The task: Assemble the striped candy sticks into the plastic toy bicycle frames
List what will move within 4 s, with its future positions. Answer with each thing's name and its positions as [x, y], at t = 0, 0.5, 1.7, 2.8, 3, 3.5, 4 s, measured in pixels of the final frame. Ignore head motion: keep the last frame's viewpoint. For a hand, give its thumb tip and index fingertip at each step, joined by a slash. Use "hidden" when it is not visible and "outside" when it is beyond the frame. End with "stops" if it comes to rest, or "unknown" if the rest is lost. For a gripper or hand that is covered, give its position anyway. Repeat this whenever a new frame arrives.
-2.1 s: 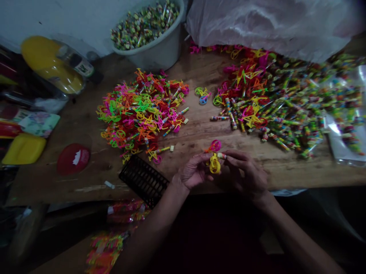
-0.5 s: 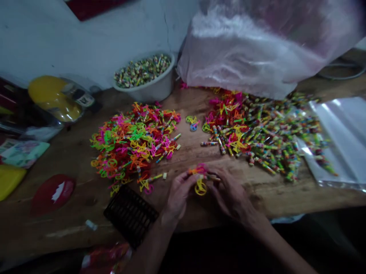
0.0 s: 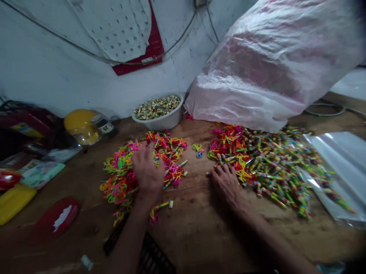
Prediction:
toy bicycle with blue and green wheels: [198, 150] [197, 154] [220, 207] [132, 141] hidden hidden hidden
striped candy stick: [210, 174] [221, 200] [229, 207] hidden hidden hidden hidden
striped candy stick: hidden hidden hidden hidden hidden [238, 181] [227, 185]
left hand: [161, 157]/[153, 144] [197, 152]/[201, 150] [220, 206]/[225, 204] [133, 142]/[129, 142] [133, 144]/[123, 134] [231, 143]/[224, 140] [211, 173]/[207, 176]
right hand: [215, 176]/[212, 175] [227, 204]/[220, 198] [232, 209]/[224, 208] [219, 164]/[217, 162] [221, 160]/[217, 159] [242, 191]/[238, 179] [231, 196]/[227, 185]

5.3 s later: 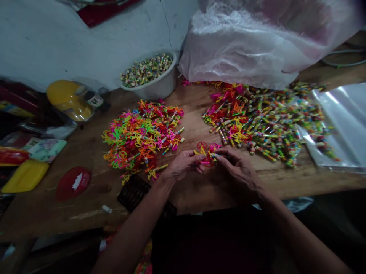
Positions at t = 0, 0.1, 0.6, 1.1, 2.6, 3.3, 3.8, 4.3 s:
yellow toy bicycle with red and pink wheels: [204, 155] [206, 157] [213, 164] [217, 169] [205, 149] [211, 147] [207, 147] [207, 147]
pink toy bicycle with red wheels: [213, 149] [213, 148] [216, 150] [217, 152] [214, 149] [219, 146] [196, 146] [188, 150]
striped candy stick: [217, 156] [217, 157] [221, 163] [226, 170] [224, 150] hidden hidden hidden
left hand: [207, 157]/[206, 160] [209, 160]/[209, 161] [211, 167]/[216, 168] [220, 172]/[222, 177] [209, 150]/[206, 142] [205, 158]/[206, 135] [199, 144]/[197, 145] [191, 153]/[190, 151]
right hand: [217, 157]/[213, 154] [217, 158]/[213, 154] [221, 166]/[217, 162] [227, 173]/[223, 169] [221, 151]/[220, 148] [226, 146]/[221, 145] [220, 140]/[219, 136] [218, 142]/[217, 140]

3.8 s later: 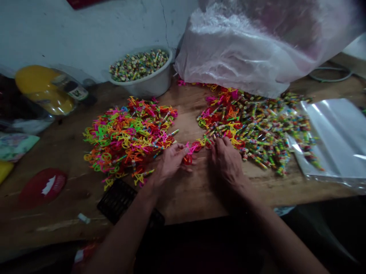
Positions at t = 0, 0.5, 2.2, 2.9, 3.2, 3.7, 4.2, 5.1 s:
yellow toy bicycle with red and pink wheels: [203, 142] [203, 142] [203, 142] [194, 151] [189, 154] [185, 163] [192, 167] [193, 176]
pink toy bicycle with red wheels: [189, 151] [180, 155] hidden hidden hidden hidden hidden hidden
striped candy stick: hidden hidden hidden hidden hidden [195, 162] [200, 166] [203, 174]
left hand: [192, 150]/[190, 151] [183, 159]/[182, 157] [136, 134]/[130, 131] [198, 150]/[195, 152] [187, 154]/[189, 157] [184, 163]/[186, 164] [188, 168]/[192, 166] [194, 171]/[194, 173]
right hand: [214, 146]/[212, 142] [212, 147]/[211, 145] [212, 151]/[208, 142] [209, 138]/[204, 137] [205, 134]/[199, 136] [204, 167]/[197, 160] [202, 169]/[199, 162] [209, 179]/[201, 173]

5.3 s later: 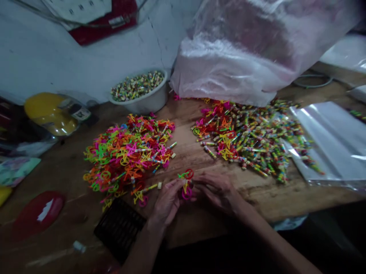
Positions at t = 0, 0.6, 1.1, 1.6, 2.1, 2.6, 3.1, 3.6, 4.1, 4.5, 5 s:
toy bicycle with yellow and orange wheels: hidden hidden hidden [195, 147] [201, 145] [198, 156] [193, 151] [193, 160] [197, 164] [198, 163] [200, 169]
striped candy stick: hidden [204, 151] [201, 151] [210, 148] [209, 164] [223, 156] [215, 158] [207, 164] [206, 167] [210, 167] [212, 173]
left hand: [189, 181]/[190, 183] [162, 134]/[162, 127] [196, 134]/[196, 133] [182, 146]/[182, 142] [196, 148]/[195, 148] [189, 148]/[189, 148] [193, 148]/[192, 151] [193, 161]/[195, 162] [195, 165]/[199, 163] [197, 165]/[200, 164] [200, 169]/[203, 168]
right hand: [200, 187]/[191, 179] [211, 155]/[206, 153] [207, 156]/[202, 151] [212, 154]/[209, 145] [213, 170]/[206, 165] [221, 163]/[218, 158] [211, 162]/[208, 154] [205, 169]/[200, 166] [205, 170]/[198, 165] [209, 170]/[201, 165] [210, 174]/[203, 171]

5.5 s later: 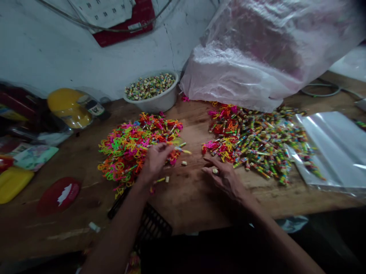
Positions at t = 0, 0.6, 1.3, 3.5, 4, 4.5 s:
pink toy bicycle with red wheels: [209, 147] [211, 144] [205, 153] [185, 167] [179, 147] hidden
striped candy stick: hidden [222, 158] [215, 155] [199, 169] hidden hidden
striped candy stick: hidden hidden hidden hidden [211, 142] [214, 149]
left hand: [174, 149]/[174, 151] [213, 147]/[212, 145] [207, 156]/[210, 157] [186, 168]/[185, 172] [182, 145]/[182, 140] [227, 145]/[224, 139]
right hand: [207, 171]/[203, 162] [223, 162]/[216, 160] [213, 157]/[209, 153] [227, 184]/[222, 170] [211, 151]/[207, 151] [210, 171]/[204, 167]

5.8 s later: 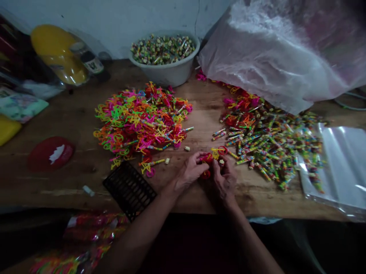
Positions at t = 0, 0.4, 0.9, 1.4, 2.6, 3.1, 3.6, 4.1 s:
yellow toy bicycle with red wheels: [210, 159] [209, 158] [209, 158] [208, 157] [212, 147] [210, 143] [202, 152] [205, 159]
striped candy stick: [221, 162] [218, 163] [219, 165] [223, 161] [225, 151] [225, 153] [219, 158] [215, 158]
left hand: [209, 168]/[210, 156] [205, 165]/[210, 158] [200, 160]/[207, 151] [209, 165]/[210, 158] [205, 158]/[212, 154] [194, 146]/[202, 146] [203, 151]/[203, 152] [206, 159]/[211, 159]
right hand: [215, 163]/[215, 155] [211, 163]/[211, 157] [213, 165]/[208, 162] [215, 158]/[209, 158] [216, 148]/[213, 158] [217, 152]/[217, 148] [219, 160]/[213, 150] [216, 160]/[211, 157]

